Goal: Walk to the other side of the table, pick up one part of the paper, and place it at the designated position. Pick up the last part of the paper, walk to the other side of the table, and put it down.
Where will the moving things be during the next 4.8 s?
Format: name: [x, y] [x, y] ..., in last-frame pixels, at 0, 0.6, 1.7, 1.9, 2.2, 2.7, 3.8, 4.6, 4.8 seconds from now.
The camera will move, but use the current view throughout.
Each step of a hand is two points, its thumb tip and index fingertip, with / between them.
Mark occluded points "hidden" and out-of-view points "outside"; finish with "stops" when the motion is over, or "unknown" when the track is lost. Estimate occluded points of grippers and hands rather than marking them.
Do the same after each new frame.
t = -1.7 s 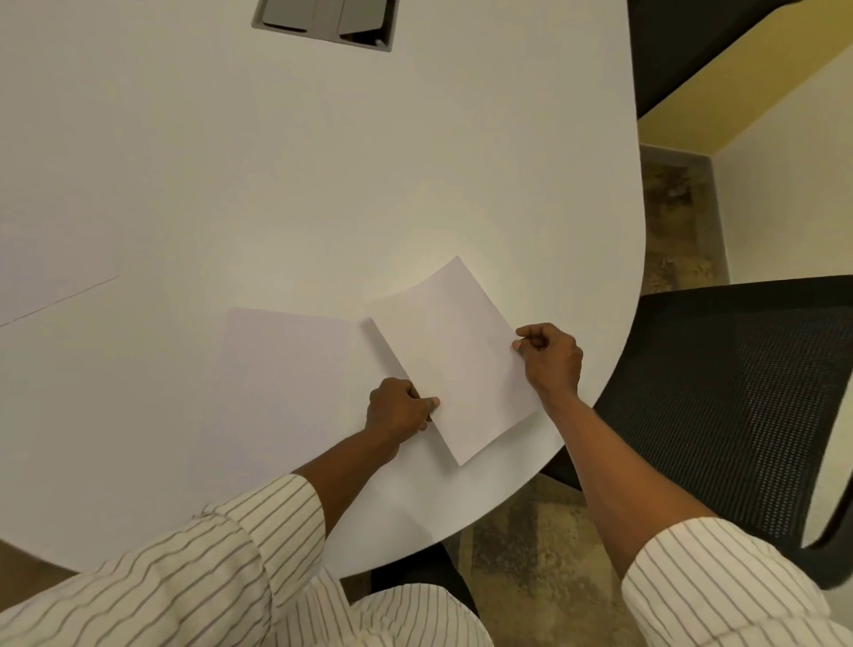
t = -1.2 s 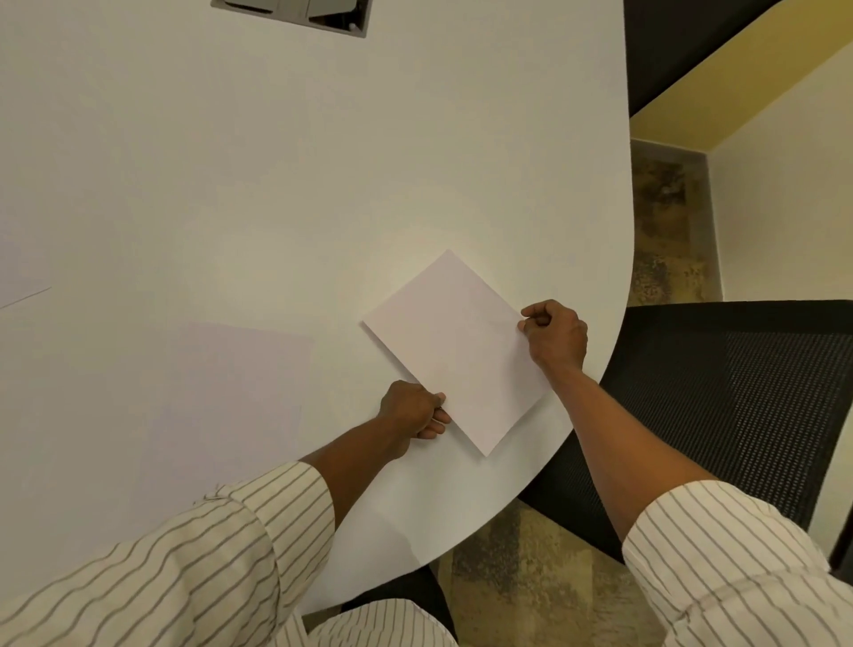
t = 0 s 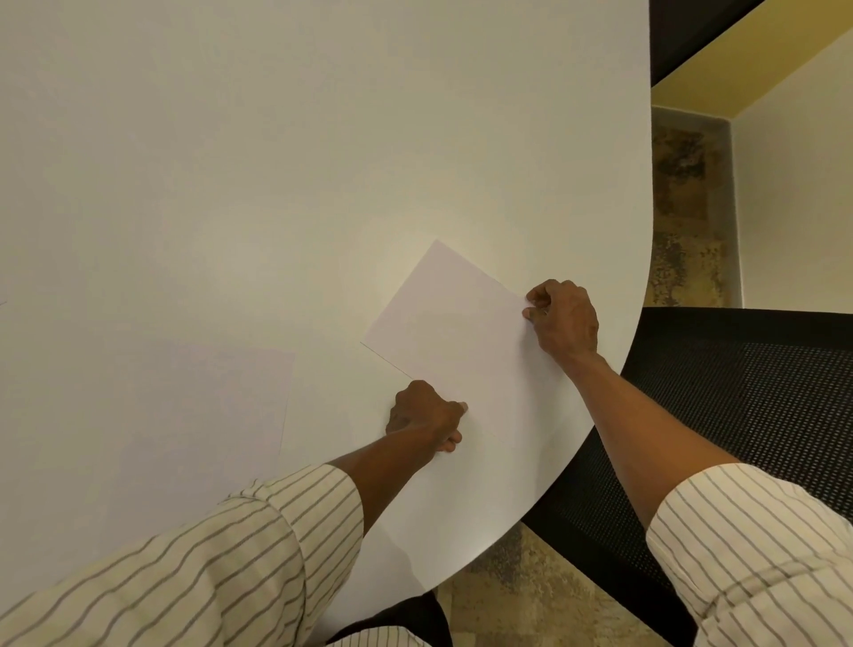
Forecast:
white paper sheet: [460, 344] [462, 345] [482, 358] stops
white paper sheet: [203, 440] [203, 440] [203, 440] [203, 440] [203, 440] [203, 459] [195, 495] [359, 646] outside
left hand: [463, 403]/[452, 421] [465, 405]/[453, 423] [185, 437]/[172, 454] [139, 457]/[122, 470] [131, 469]/[77, 460] [139, 475]/[101, 477] [126, 512]/[129, 493] [293, 607]/[272, 618] outside
right hand: [535, 313]/[535, 302] [534, 311]/[536, 307] [316, 453]/[322, 445] [282, 468]/[299, 452] [250, 474]/[288, 457] [236, 483]/[276, 464] [258, 491]/[268, 488] outside outside

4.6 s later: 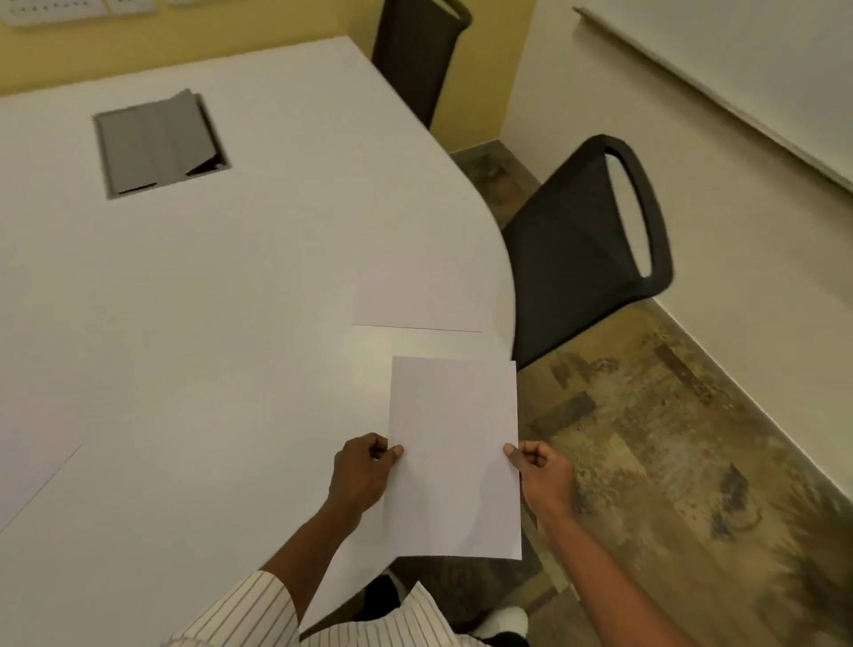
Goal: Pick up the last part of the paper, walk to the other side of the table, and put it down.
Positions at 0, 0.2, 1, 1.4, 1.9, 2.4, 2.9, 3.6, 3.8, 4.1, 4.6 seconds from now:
white paper sheet: [454, 455] [518, 485] [750, 531] [794, 451] [796, 337] [775, 230] [705, 157] [617, 74] [588, 57] [545, 27] [475, 9]
left hand: [400, 447]/[392, 463] [469, 468]/[462, 481] [704, 494]/[696, 504] [753, 417]/[742, 423] [754, 314]/[755, 319] [746, 221]/[749, 229] [684, 150]/[683, 159] [602, 65]/[601, 75] [575, 49]/[575, 57] [538, 19]/[541, 26] [471, 6]/[473, 13]
right hand: [506, 450]/[509, 457] [575, 484]/[578, 494] [826, 555]/[828, 565] outside outside [818, 216]/[822, 222] [742, 142]/[742, 148] [643, 53]/[642, 56] [609, 34]/[609, 38] [557, 5]/[557, 9] outside

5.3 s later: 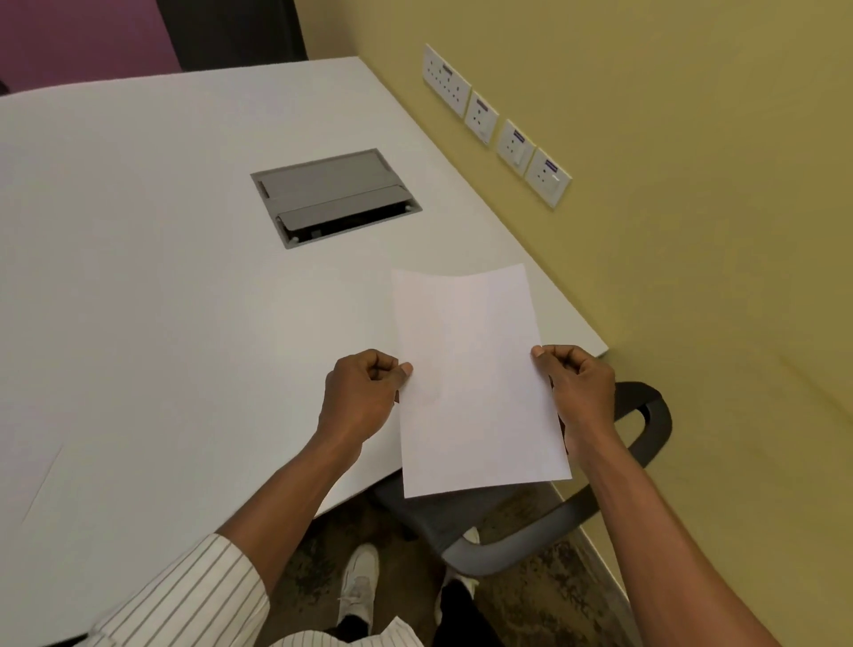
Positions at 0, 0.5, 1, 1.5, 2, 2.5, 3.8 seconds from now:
white paper sheet: [475, 380] [463, 339] [436, 352] stops
left hand: [407, 364]/[402, 376] [411, 345]/[410, 355] [397, 356]/[397, 366] [396, 363]/[394, 370] [395, 362]/[390, 368] [396, 363]/[385, 373] [395, 365]/[386, 374]
right hand: [537, 351]/[537, 355] [499, 306]/[499, 308] [462, 324]/[466, 328] [457, 336]/[462, 338] [456, 335]/[466, 330] [463, 333]/[472, 328] [463, 331]/[473, 334]

